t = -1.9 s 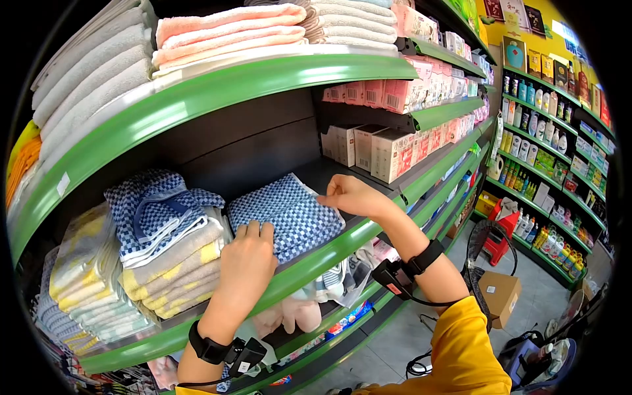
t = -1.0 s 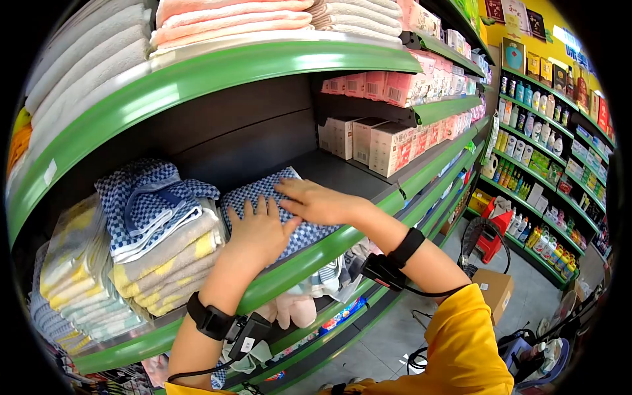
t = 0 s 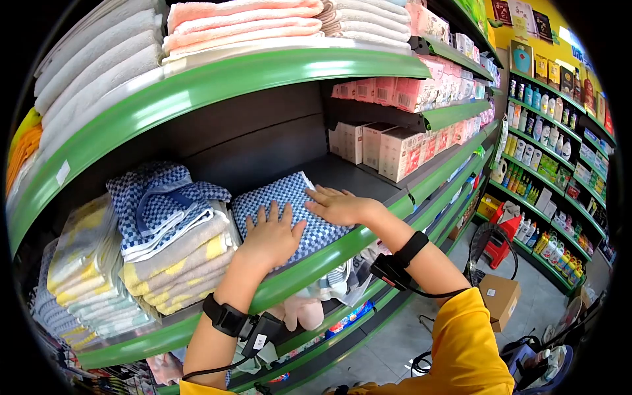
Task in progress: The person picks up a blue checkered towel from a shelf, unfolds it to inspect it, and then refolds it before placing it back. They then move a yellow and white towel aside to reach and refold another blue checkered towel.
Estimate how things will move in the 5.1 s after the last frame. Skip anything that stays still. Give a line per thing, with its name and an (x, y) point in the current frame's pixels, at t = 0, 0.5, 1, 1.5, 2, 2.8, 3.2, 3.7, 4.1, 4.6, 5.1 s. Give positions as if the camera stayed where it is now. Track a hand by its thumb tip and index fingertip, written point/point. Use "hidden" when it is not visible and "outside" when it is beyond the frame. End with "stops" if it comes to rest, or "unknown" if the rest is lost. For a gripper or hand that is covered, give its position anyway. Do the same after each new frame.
blue and white checkered towel: (160, 205) (160, 205) (165, 199) (217, 171) (420, 284) (384, 356) (370, 354) (361, 350) (381, 360) (384, 366) (397, 365)
left hand: (303, 222)/(284, 204) (317, 250)/(286, 217) (155, 202)/(136, 172) (212, 228)/(224, 194) (391, 364)/(425, 325) (379, 335)/(387, 328) (366, 329)/(374, 314) (360, 323)/(373, 315) (375, 344)/(380, 330) (402, 333)/(410, 322) (404, 330)/(406, 331)
right hand: (306, 205)/(307, 190) (297, 217)/(295, 197) (253, 219)/(248, 187) (252, 207)/(261, 130) (451, 290)/(466, 267) (423, 344)/(430, 332) (390, 356)/(395, 336) (392, 341)/(390, 331) (405, 332)/(398, 321) (417, 333)/(414, 327) (416, 339)/(415, 331)

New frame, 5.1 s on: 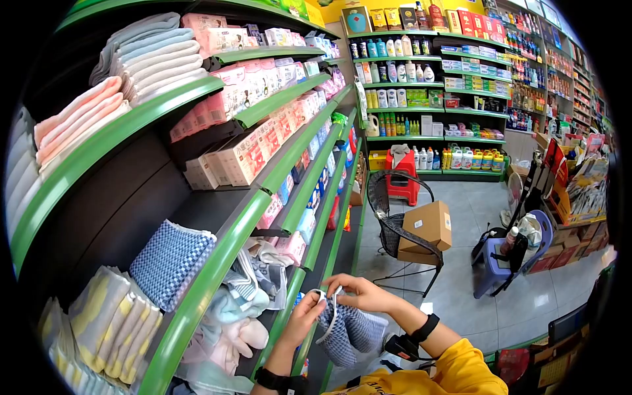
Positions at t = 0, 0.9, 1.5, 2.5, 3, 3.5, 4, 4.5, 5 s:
blue and white checkered towel: (348, 332) (336, 330) (330, 320) (320, 321) (345, 306) (326, 319) (323, 316) (331, 326) (331, 324)
left hand: (323, 300)/(326, 300) (316, 299)/(322, 287) (315, 291)/(316, 281) (279, 306)/(283, 296) (317, 289)/(318, 303) (313, 286)/(319, 283) (298, 290)/(306, 287) (264, 294)/(260, 286) (310, 303)/(308, 292)
right hand: (338, 301)/(330, 295) (328, 287)/(334, 282) (325, 291)/(327, 288) (349, 310)/(348, 300) (335, 320)/(317, 312) (332, 290)/(344, 283) (335, 282)/(336, 286) (374, 255)/(375, 258) (348, 282)/(354, 283)

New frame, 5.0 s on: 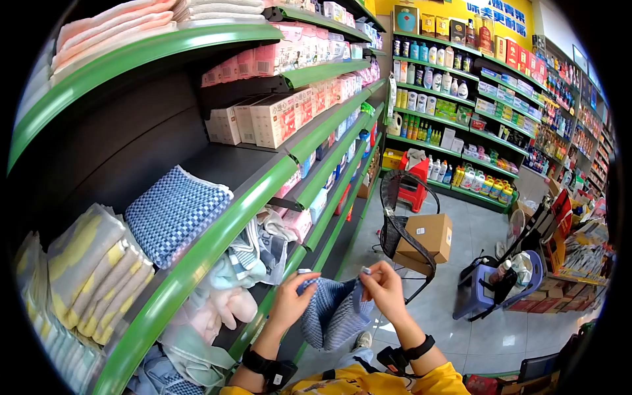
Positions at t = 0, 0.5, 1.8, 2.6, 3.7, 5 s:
blue and white checkered towel: (334, 312) (335, 320) (325, 297) (341, 293) (350, 284) (338, 303)
left hand: (316, 285)/(317, 273) (338, 301)/(336, 280) (261, 268)/(272, 263) (252, 262)/(260, 256) (254, 264)/(264, 261) (338, 286)/(329, 261)
right hand: (362, 272)/(367, 274) (333, 290)/(342, 288) (413, 280)/(412, 273) (432, 269)/(434, 262) (443, 245)/(439, 243) (330, 269)/(337, 263)

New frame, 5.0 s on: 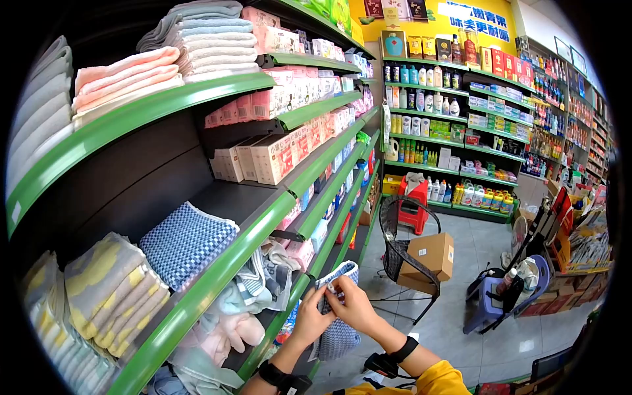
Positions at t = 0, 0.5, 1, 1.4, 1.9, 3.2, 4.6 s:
blue and white checkered towel: (338, 321) (321, 321) (327, 314) (326, 316) (333, 319) (335, 309) (351, 316)
left hand: (337, 306)/(328, 284) (305, 303)/(315, 294) (283, 299)/(286, 289) (281, 297)/(276, 291) (290, 298)/(273, 273) (333, 265)/(327, 264) (361, 286)/(357, 278)
right hand: (329, 291)/(335, 285) (354, 308)/(353, 294) (358, 296)/(360, 286) (359, 288)/(363, 281) (356, 285)/(353, 272) (375, 318)/(376, 325) (349, 303)/(347, 296)

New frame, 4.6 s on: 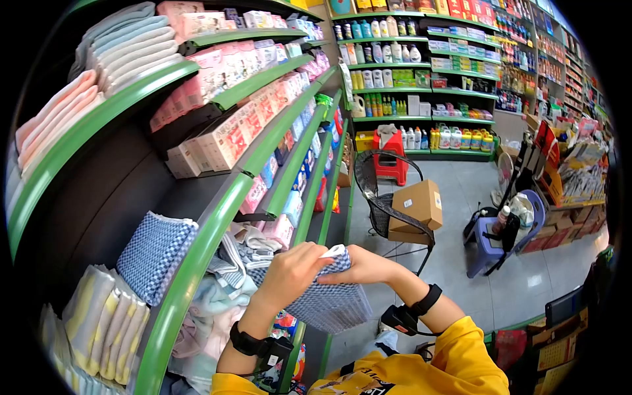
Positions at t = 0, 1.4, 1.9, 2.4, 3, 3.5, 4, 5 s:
blue and white checkered towel: (328, 294) (354, 256) (338, 273) (336, 271) (333, 266) (342, 263) (313, 273) (307, 273)
left hand: (331, 261)/(324, 252) (318, 283)/(328, 269) (298, 263)/(306, 258) (304, 279)/(295, 250) (290, 270)/(283, 252) (322, 270)/(346, 274) unknown
right hand: (323, 280)/(321, 272) (402, 192)/(382, 189) (362, 252)/(365, 230) (365, 252)/(364, 225) (360, 250)/(362, 232) (337, 269)/(341, 253) (342, 255)/(357, 249) (327, 251)/(330, 258)

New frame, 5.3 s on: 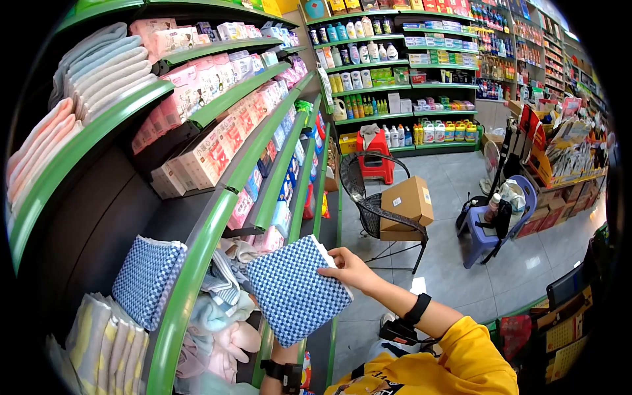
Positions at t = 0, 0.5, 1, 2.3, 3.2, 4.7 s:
blue and white checkered towel: (297, 289) (308, 292) (308, 290) (321, 286) (183, 235) (127, 264)
right hand: (318, 270)/(329, 253) (323, 268)/(320, 258) (334, 278)/(326, 271) (333, 243)/(330, 243) (218, 202)/(211, 181) (165, 241)/(162, 237)

